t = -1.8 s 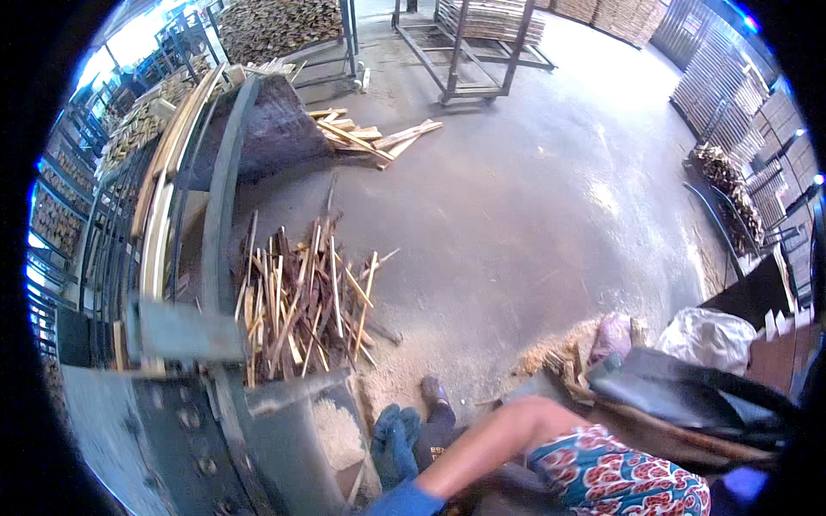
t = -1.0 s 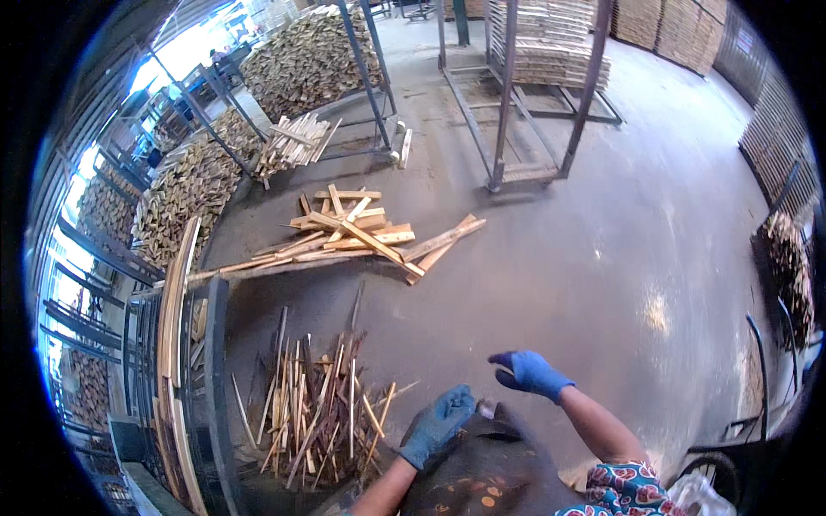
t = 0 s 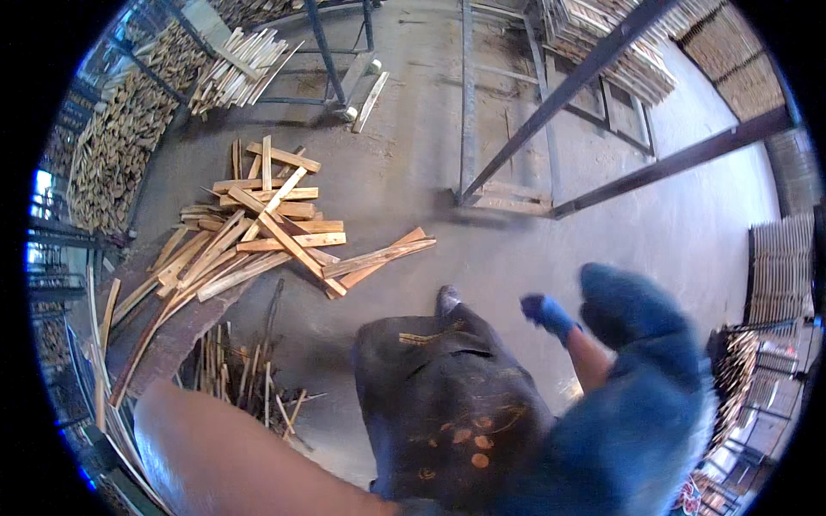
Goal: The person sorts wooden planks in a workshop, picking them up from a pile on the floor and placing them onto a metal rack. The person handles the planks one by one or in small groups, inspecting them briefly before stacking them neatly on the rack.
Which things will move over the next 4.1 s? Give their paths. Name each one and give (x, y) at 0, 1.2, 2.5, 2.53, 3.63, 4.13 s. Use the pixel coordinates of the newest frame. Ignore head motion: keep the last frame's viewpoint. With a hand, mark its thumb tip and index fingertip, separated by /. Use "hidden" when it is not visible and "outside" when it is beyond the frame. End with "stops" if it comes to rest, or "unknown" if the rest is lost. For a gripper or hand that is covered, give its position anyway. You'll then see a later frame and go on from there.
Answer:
metal rack cart: (284, 71) (284, 71) (266, 46) (267, 45) (286, 8) (281, 4)
left hand: (577, 403)/(607, 356) (350, 249)/(349, 250) outside outside outside outside
right hand: (515, 311)/(513, 306) (387, 135)/(393, 129) (351, 42)/(356, 39) (351, 42)/(357, 39) outside (350, 2)/outside

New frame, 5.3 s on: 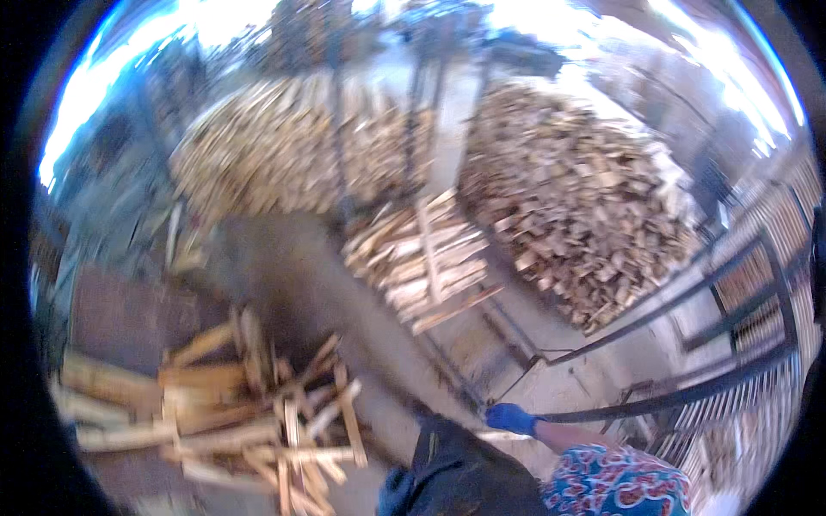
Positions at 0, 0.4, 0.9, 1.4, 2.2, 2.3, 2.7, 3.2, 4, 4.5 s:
metal rack cart: (465, 329) (490, 375) stops
plank with dark red bark end: hidden hidden hidden hidden (286, 440) (286, 440) (288, 459) (320, 398) (367, 391) (376, 391)
pale plank with orange-brown back: hidden hidden (301, 456) (301, 456) (301, 456) (301, 456) (301, 456) (301, 456) (326, 439) (374, 448)
left hand: (412, 475)/(408, 473) (410, 435)/(401, 429) (396, 392)/(389, 387) (354, 343)/(348, 349) (357, 363)/(356, 365) (359, 362)/(357, 363) (334, 363)/(330, 360) (320, 363)/(325, 369) (351, 383)/(357, 383) (359, 388)/(363, 384)
right hand: (488, 425)/(486, 420) (361, 357)/(357, 354) (360, 374)/(355, 374) (325, 362)/(323, 369) (301, 377)/(292, 384) (299, 396)/(285, 403) (287, 405)/(269, 415) (332, 337)/(326, 343) (308, 430)/(306, 439) (376, 440)/(365, 445)

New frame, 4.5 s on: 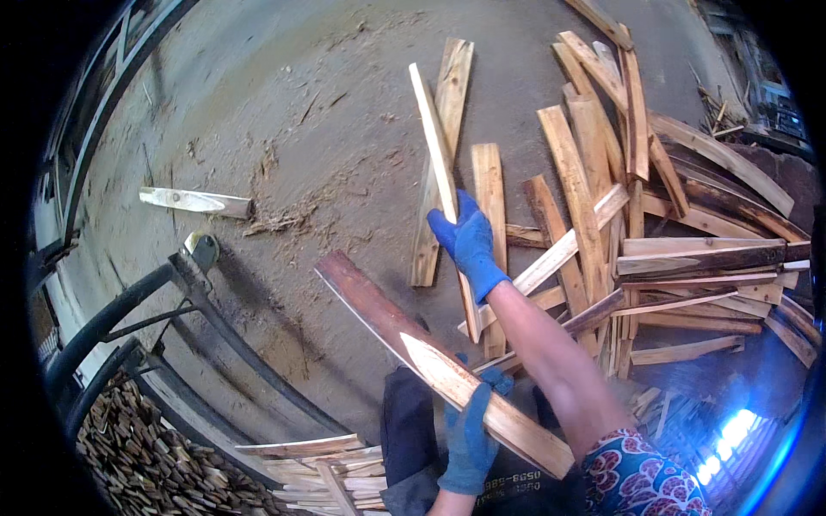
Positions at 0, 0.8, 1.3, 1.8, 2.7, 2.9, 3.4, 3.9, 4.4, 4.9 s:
plank with dark red bark end: (439, 368) (410, 367) (423, 375) (431, 373) (423, 335) (411, 317) (421, 212) stops
pale plank with orange-brown back: (443, 200) (429, 174) (400, 222) (485, 241) (513, 240) (513, 242) (553, 265) (329, 457) (307, 462) (307, 462)
narrow whitish plank: (549, 262) (549, 262) (549, 262) (549, 262) (549, 262) (549, 262) (549, 262) (549, 262) (549, 262) (558, 307)
left hand: (483, 389)/(464, 369) (474, 403)/(460, 389) (463, 393)/(448, 375) (464, 388)/(446, 362) (467, 371)/(459, 357) (463, 361)/(439, 343) (507, 338)/(446, 307) (318, 449)/(324, 438) (361, 415)/(347, 396) (534, 395)/(518, 358)
right hand: (432, 213)/(455, 193) (405, 210)/(455, 185) (400, 257)/(420, 228) (487, 248)/(482, 240) (546, 246)/(499, 254) (553, 324)/(523, 312) (566, 360)/(560, 353) (487, 436)/(479, 397) (530, 304)/(537, 296) (547, 345)/(536, 336)

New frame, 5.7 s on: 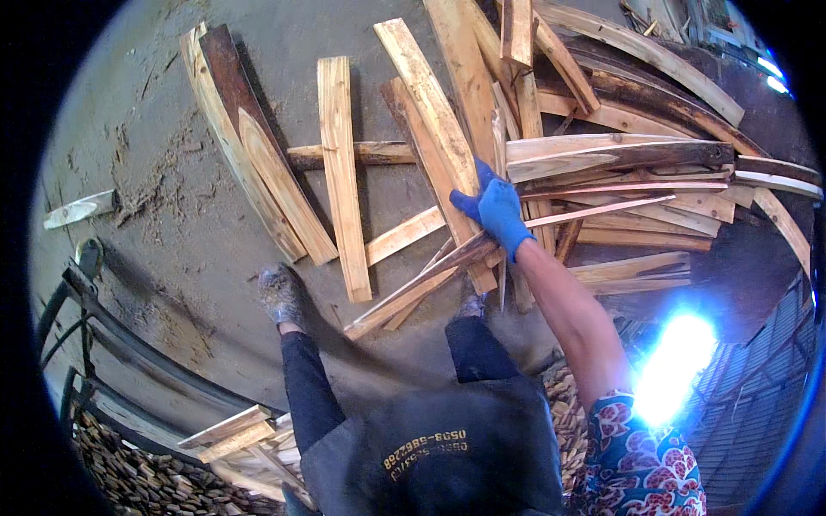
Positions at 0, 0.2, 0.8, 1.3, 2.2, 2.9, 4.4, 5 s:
wide yellowish plank: (432, 123) (409, 132) (286, 317) (201, 347) (252, 157) stops
thin bark-edged plank: (419, 286) (419, 286) (419, 286) (439, 306) (451, 188) (428, 186) (510, 399) hidden
flat knotty tan plank: (342, 174) (342, 174) (342, 174) (342, 174) (342, 174) (342, 165) (218, 198) (218, 198)
left hand: (300, 497)/(298, 498) (262, 453)/(241, 449) (264, 311)/(269, 298) (201, 334)/(194, 318) (251, 206)/(235, 192) (364, 213)/(325, 173) (235, 453)/(233, 447) (368, 361)/(367, 347)
right hand: (453, 197)/(474, 158) (461, 213)/(477, 170) (463, 313)/(446, 272) (453, 309)/(446, 301) (464, 234)/(476, 204) (442, 226)/(463, 190) (427, 304)/(425, 263) (500, 203)/(510, 173)

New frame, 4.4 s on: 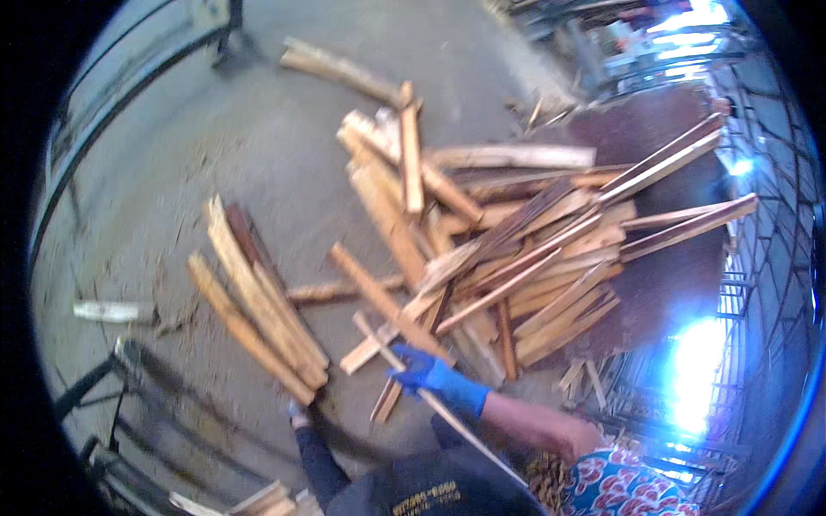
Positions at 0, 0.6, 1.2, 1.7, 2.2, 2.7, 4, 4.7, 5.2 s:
plank with orange and pale faces: (387, 303) (387, 303) (369, 363) (236, 336) (259, 307) stops
broad smooth golden plank: (387, 219) (387, 219) (387, 219) (359, 268) (344, 257) (359, 343) (280, 465) (327, 477) (458, 418)
tan plank with rusty bark side: (387, 333) (387, 333) (387, 333) (387, 333) (387, 333) (387, 333) (317, 344) (226, 489) (226, 489)
left hand: outside (360, 427)/(359, 418) (404, 422)/(377, 400) (277, 384)/(247, 371) (362, 422)/(354, 414) (387, 437)/(380, 432) (368, 494)/(372, 480) (403, 486)/(405, 479) (461, 479)/(449, 473)
right hand: (391, 376)/(387, 354) (434, 308)/(440, 286) (370, 400)/(363, 378) (398, 342)/(391, 344) (379, 308)/(394, 283) (370, 383)/(366, 384) (367, 392)/(365, 380) (293, 445)/(288, 438) (440, 456)/(419, 448)

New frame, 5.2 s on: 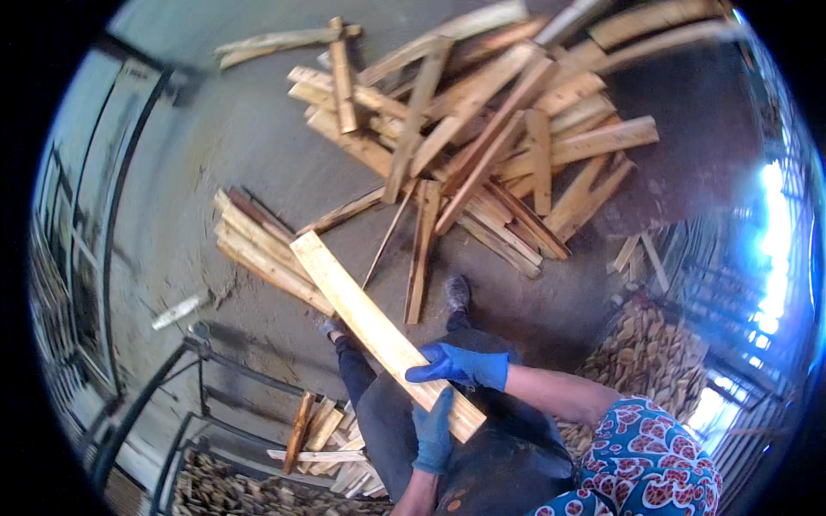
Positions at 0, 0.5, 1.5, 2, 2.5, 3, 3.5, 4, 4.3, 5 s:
broad smooth golden plank: (381, 335) (584, 342) hidden hidden hidden hidden hidden hidden hidden hidden
light straight plank: hidden hidden hidden (450, 171) (450, 171) (454, 170) (387, 245) (300, 247) stops
bunch of thin bark-edged slats: hidden hidden hidden hidden (477, 161) (477, 161) (477, 161) (477, 161) (479, 148) (501, 179)
left hand: (446, 392)/(442, 385) (519, 396)/(515, 391) (516, 340)/(516, 344) (455, 378)/(456, 378) (519, 351)/(509, 343) (499, 346)/(495, 341) (508, 330)/(502, 322) (495, 348)/(489, 342) (504, 339)/(498, 333) (494, 327)/(489, 320)
right hand: (411, 370)/(405, 362) (553, 364)/(541, 358) (606, 402)/(604, 396) (560, 320)/(555, 309) (511, 253)/(499, 235) (476, 151)/(467, 144) (442, 280)/(440, 262) (503, 175)/(474, 157) (512, 136)/(480, 132) (500, 187)/(492, 184)

